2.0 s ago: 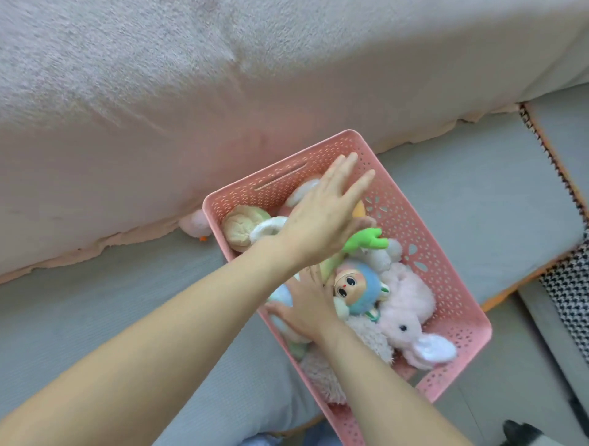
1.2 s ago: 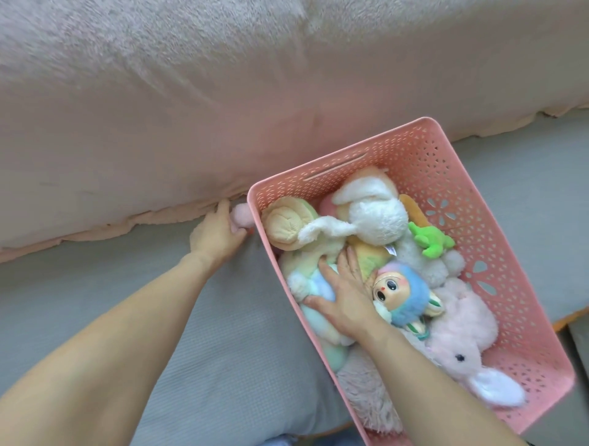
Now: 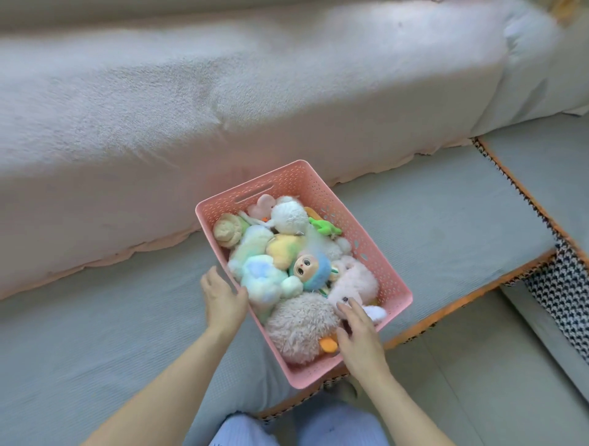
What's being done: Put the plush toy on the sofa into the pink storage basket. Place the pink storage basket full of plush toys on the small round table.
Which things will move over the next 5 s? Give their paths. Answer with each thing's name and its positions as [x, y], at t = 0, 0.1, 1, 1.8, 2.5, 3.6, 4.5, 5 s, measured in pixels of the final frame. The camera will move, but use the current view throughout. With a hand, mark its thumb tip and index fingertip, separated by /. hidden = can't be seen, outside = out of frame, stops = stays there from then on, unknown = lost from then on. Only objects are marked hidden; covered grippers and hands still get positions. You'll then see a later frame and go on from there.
pink perforated storage basket: [300, 271] [300, 270] [363, 287] [355, 293] [424, 320] outside outside outside
left hand: [242, 288]/[219, 272] [249, 296]/[234, 293] [425, 338]/[422, 340] [289, 287]/[289, 286] [340, 241]/[340, 262] outside outside outside
right hand: [338, 324]/[333, 299] [336, 334]/[330, 303] [463, 311]/[451, 284] [456, 293]/[446, 286] outside outside outside outside

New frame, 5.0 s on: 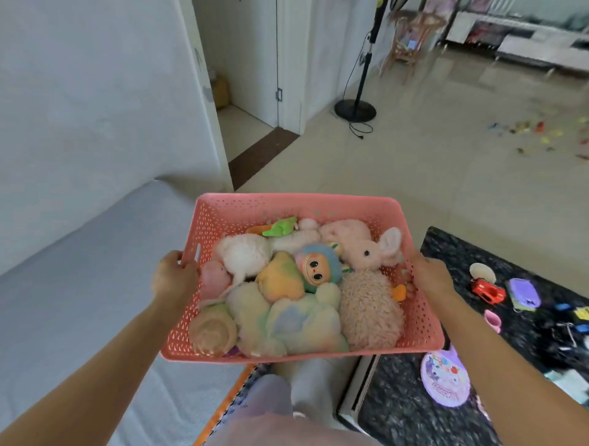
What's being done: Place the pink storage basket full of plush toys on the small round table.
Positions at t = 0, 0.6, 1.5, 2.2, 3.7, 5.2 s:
pink perforated storage basket: [301, 280] [365, 184] [423, 110] [438, 71] [485, 19] outside
left hand: [189, 260]/[196, 261] [294, 153]/[298, 159] [380, 82]/[379, 87] [408, 50]/[407, 54] [456, 11]/[453, 15] outside
right hand: [404, 238]/[404, 269] [459, 189]/[449, 215] [485, 117]/[474, 135] [486, 82]/[478, 91] [519, 19]/[514, 25] outside

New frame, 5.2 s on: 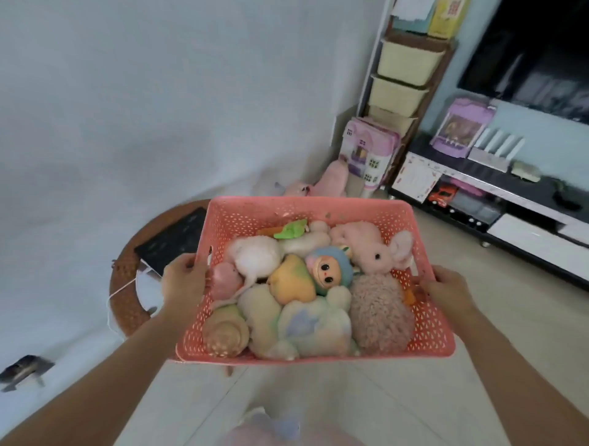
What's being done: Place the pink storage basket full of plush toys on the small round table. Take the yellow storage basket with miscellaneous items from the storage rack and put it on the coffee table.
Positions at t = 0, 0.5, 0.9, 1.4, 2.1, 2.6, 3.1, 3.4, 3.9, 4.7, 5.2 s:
pink perforated storage basket: [313, 281] [226, 266] [218, 273] [228, 213] stops
left hand: [207, 249]/[211, 269] [93, 272]/[97, 281] [98, 282]/[103, 289] [195, 206]/[187, 190] [379, 128]/[383, 123] [385, 87]/[391, 87] [399, 60]/[403, 60] [405, 50]/[406, 50] [410, 46]/[409, 46] [410, 54]/[403, 57] [408, 59]/[395, 63]
right hand: [420, 288]/[411, 280] [281, 202]/[282, 204] [272, 198]/[267, 193] [295, 185]/[289, 177] [443, 150]/[437, 143] [432, 104]/[428, 100] [438, 76]/[434, 71] [437, 61]/[434, 56] [440, 47]/[435, 43] [416, 47]/[417, 35] [418, 42]/[418, 34]

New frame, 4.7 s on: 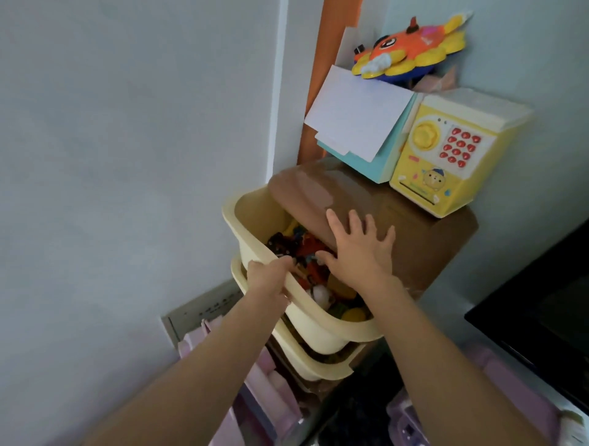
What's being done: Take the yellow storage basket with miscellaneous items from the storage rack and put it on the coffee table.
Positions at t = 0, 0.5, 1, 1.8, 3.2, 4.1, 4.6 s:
yellow plastic storage bin: [299, 271] [285, 283] [258, 316] outside hidden hidden hidden
left hand: [294, 266]/[278, 261] [261, 299]/[246, 279] [184, 348]/[179, 322] outside unknown
right hand: [318, 245]/[329, 205] [321, 236]/[331, 204] [320, 239]/[329, 207] [217, 395]/[220, 400] unknown

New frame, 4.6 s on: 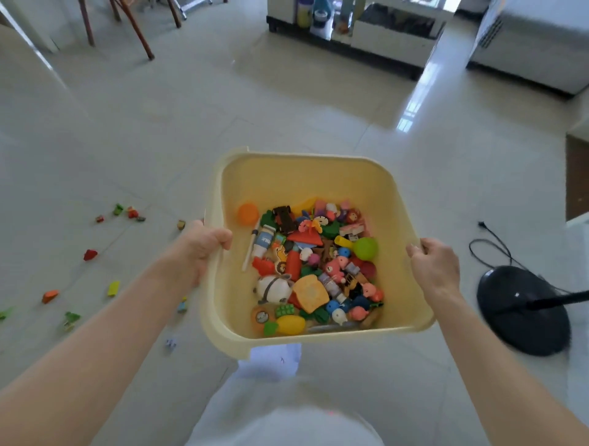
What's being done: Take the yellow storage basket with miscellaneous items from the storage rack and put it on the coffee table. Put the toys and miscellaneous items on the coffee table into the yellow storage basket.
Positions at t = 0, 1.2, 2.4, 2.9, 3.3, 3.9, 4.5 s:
yellow plastic storage bin: [311, 253] [315, 17] outside outside outside outside outside
left hand: [226, 246]/[226, 229] [274, 8]/[274, 6] outside outside outside outside outside
right hand: [411, 246]/[412, 259] [365, 15]/[365, 22] outside outside outside outside outside

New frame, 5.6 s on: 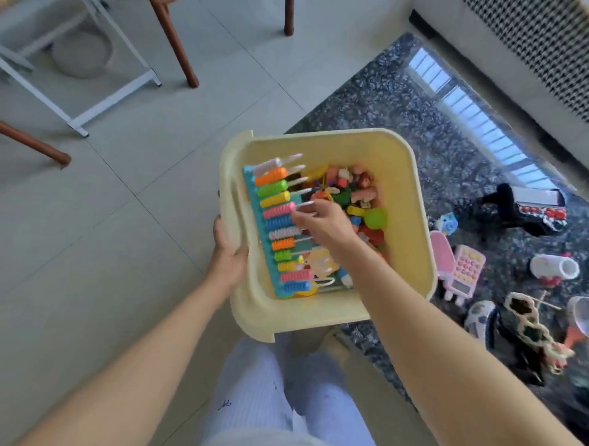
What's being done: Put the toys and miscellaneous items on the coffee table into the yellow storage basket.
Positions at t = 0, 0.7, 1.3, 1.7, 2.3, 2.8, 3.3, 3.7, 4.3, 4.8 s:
yellow plastic storage bin: [324, 232] [328, 229] [325, 233] [320, 233] [324, 227] [322, 227] [322, 230] [322, 228] [321, 227] [333, 213]
colorful bead abacus: [281, 230] [266, 242] stops
red and green lattice ball toy: [400, 247] [400, 247] [400, 247] [415, 247] [472, 227] [380, 267] [370, 260] stops
pink toy bathtub: [441, 254] [441, 254] [441, 254] [441, 254] [441, 254] [441, 254] [438, 256] [458, 214] [375, 219] [375, 219]
left hand: [249, 239]/[221, 212] [248, 245]/[225, 211] [394, 325]/[374, 291] [366, 306]/[359, 299] [358, 300]/[357, 297] [360, 299]/[357, 293] [363, 300]/[359, 293] [363, 299]/[358, 293] [369, 288]/[364, 284] [366, 293]/[370, 287]
right hand: [290, 214]/[291, 216] [257, 244]/[276, 226] [464, 284]/[461, 270] [421, 269]/[428, 247] [457, 246]/[505, 222] [397, 293]/[391, 255] [433, 290]/[428, 278] [460, 262]/[451, 243] [446, 255]/[435, 243] [437, 280]/[462, 255]

